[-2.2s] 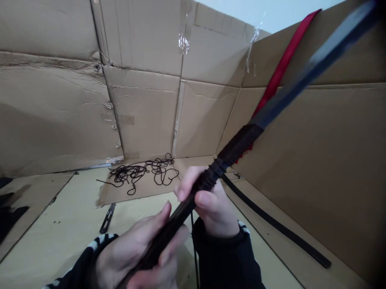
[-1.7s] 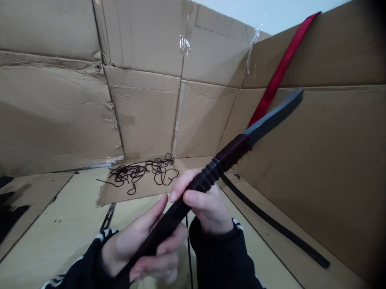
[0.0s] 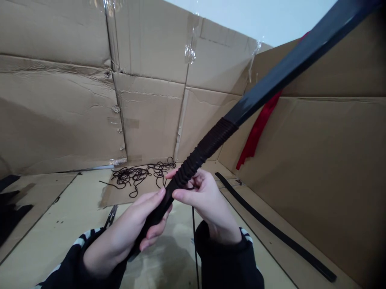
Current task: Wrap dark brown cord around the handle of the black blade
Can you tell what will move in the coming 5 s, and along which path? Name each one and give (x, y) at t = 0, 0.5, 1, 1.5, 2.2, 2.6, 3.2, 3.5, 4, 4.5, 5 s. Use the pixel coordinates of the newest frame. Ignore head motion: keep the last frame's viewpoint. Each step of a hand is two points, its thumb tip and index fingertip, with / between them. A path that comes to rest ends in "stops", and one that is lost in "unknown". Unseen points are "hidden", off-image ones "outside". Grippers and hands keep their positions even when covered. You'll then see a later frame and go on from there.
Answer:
curved black blade: (196, 161) (213, 168) (209, 168) (172, 176) (159, 171) (179, 176) (186, 173) (195, 179) (196, 172) (198, 168) (205, 166)
dark brown wrapping cord: (204, 149) (229, 159) (220, 159) (174, 174) (161, 167) (184, 166) (190, 169) (206, 165) (210, 157) (212, 153) (222, 153)
left hand: (166, 187)/(168, 215) (170, 190)/(161, 222) (179, 200)/(179, 215) (157, 179)/(167, 211) (146, 176)/(166, 191) (159, 184)/(161, 217) (157, 185)/(160, 236) (166, 192)/(159, 232) (166, 188)/(171, 225) (171, 189)/(175, 216) (179, 204)/(167, 200)
right hand: (166, 199)/(170, 177) (194, 186)/(190, 171) (190, 188)/(188, 171) (156, 209)/(152, 201) (146, 198)/(141, 180) (152, 185)/(156, 175) (159, 191)/(169, 198) (163, 186)/(166, 183) (172, 176)/(179, 184) (181, 158)/(188, 176) (181, 161)/(193, 176)

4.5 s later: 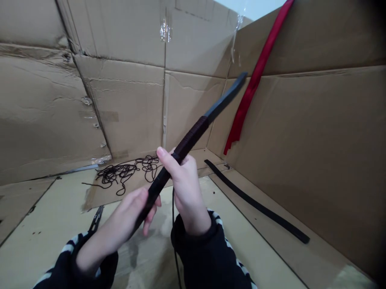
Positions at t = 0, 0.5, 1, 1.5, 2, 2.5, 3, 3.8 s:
curved black blade: (178, 157) (186, 154) (174, 154) (185, 155) (177, 152) (183, 156) (166, 164) (179, 155)
dark brown wrapping cord: (190, 139) (200, 137) (181, 135) (202, 137) (182, 135) (194, 138) (177, 140) (186, 133)
left hand: (150, 183)/(158, 209) (160, 197)/(150, 194) (160, 195)/(153, 200) (147, 185)/(149, 207) (151, 189)/(151, 214) (149, 188)/(144, 226) (147, 187)/(139, 232) (150, 188)/(149, 230)
right hand: (156, 148)/(167, 166) (156, 150)/(172, 165) (152, 159)/(156, 164) (150, 158)/(155, 165) (144, 163)/(150, 172) (130, 184)/(137, 184) (136, 180)/(140, 183) (137, 174)/(143, 174)

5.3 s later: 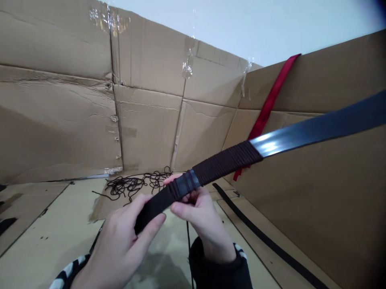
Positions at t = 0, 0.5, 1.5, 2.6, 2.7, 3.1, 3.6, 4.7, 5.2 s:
curved black blade: (199, 176) (170, 179) (170, 167) (192, 171) (191, 172) (185, 186) (183, 181) (162, 182) (167, 188)
dark brown wrapping cord: (218, 165) (183, 173) (182, 148) (206, 159) (206, 158) (198, 162) (196, 159) (177, 167) (187, 185)
left hand: (162, 211)/(158, 206) (143, 195)/(146, 179) (150, 191)/(152, 209) (161, 204)/(166, 202) (162, 204)/(168, 209) (160, 210)/(174, 270) (157, 205)/(167, 234) (138, 200)/(134, 216) (129, 193)/(123, 198)
right hand: (164, 207)/(167, 184) (168, 184)/(165, 192) (150, 185)/(152, 184) (179, 179)/(182, 174) (178, 179)/(182, 175) (187, 191)/(172, 177) (176, 187)/(169, 179) (162, 191)/(156, 177) (170, 185)/(168, 175)

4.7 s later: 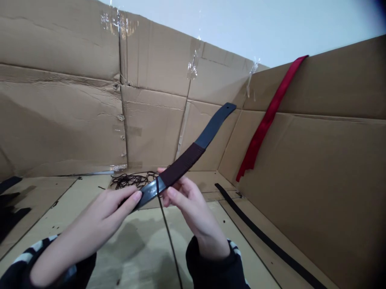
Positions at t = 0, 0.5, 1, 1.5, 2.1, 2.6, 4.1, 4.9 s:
curved black blade: (166, 179) (171, 185) (174, 198) (183, 193) (177, 189) (171, 195) (187, 192) (186, 186)
dark brown wrapping cord: (181, 165) (190, 183) (197, 190) (205, 188) (203, 186) (196, 191) (211, 184) (208, 182)
left hand: (144, 195)/(139, 210) (135, 188)/(129, 193) (145, 207)/(134, 201) (153, 216)/(145, 193) (136, 196)/(141, 187) unknown
right hand: (167, 186)/(160, 174) (174, 182)/(172, 172) (183, 183)/(174, 180) (190, 177)/(188, 173) (197, 180)/(186, 168) (193, 205)/(191, 184) (192, 188)/(198, 180) (196, 175)/(198, 169)

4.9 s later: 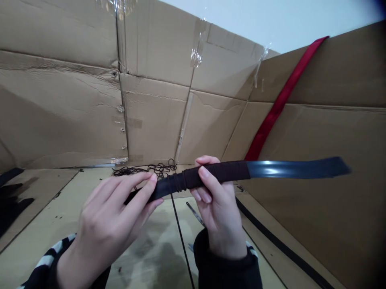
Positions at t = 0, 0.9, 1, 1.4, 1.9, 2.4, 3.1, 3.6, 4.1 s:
curved black blade: (188, 179) (193, 184) (188, 185) (196, 193) (198, 186) (197, 186) (194, 176) (193, 187) (192, 180)
dark brown wrapping cord: (212, 174) (209, 177) (204, 177) (220, 191) (218, 177) (215, 175) (215, 169) (207, 172) (212, 175)
left hand: (153, 194)/(155, 182) (168, 222)/(160, 193) (160, 215)/(161, 192) (150, 199)/(157, 182) (157, 197)/(159, 192) (164, 201)/(165, 188) (160, 200)/(162, 186) (166, 211)/(164, 197) (159, 202)/(155, 183)
right hand: (200, 168)/(202, 161) (203, 162)/(203, 160) (203, 160)/(203, 162) (198, 199)/(189, 180) (206, 164)/(198, 165) (217, 159)/(203, 168) (207, 160)/(200, 158) (201, 158)/(197, 158) (198, 162)/(191, 158)

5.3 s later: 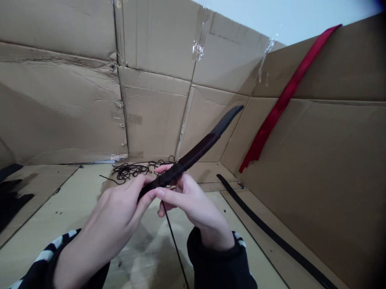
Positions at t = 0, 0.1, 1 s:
curved black blade: (178, 169) (176, 170) (185, 177)
dark brown wrapping cord: (193, 156) (192, 156) (206, 163)
left hand: (155, 189)/(155, 187) (153, 188)/(156, 183) (152, 197)/(148, 202)
right hand: (152, 192)/(157, 172) (147, 196)/(151, 176) (165, 197)/(171, 181)

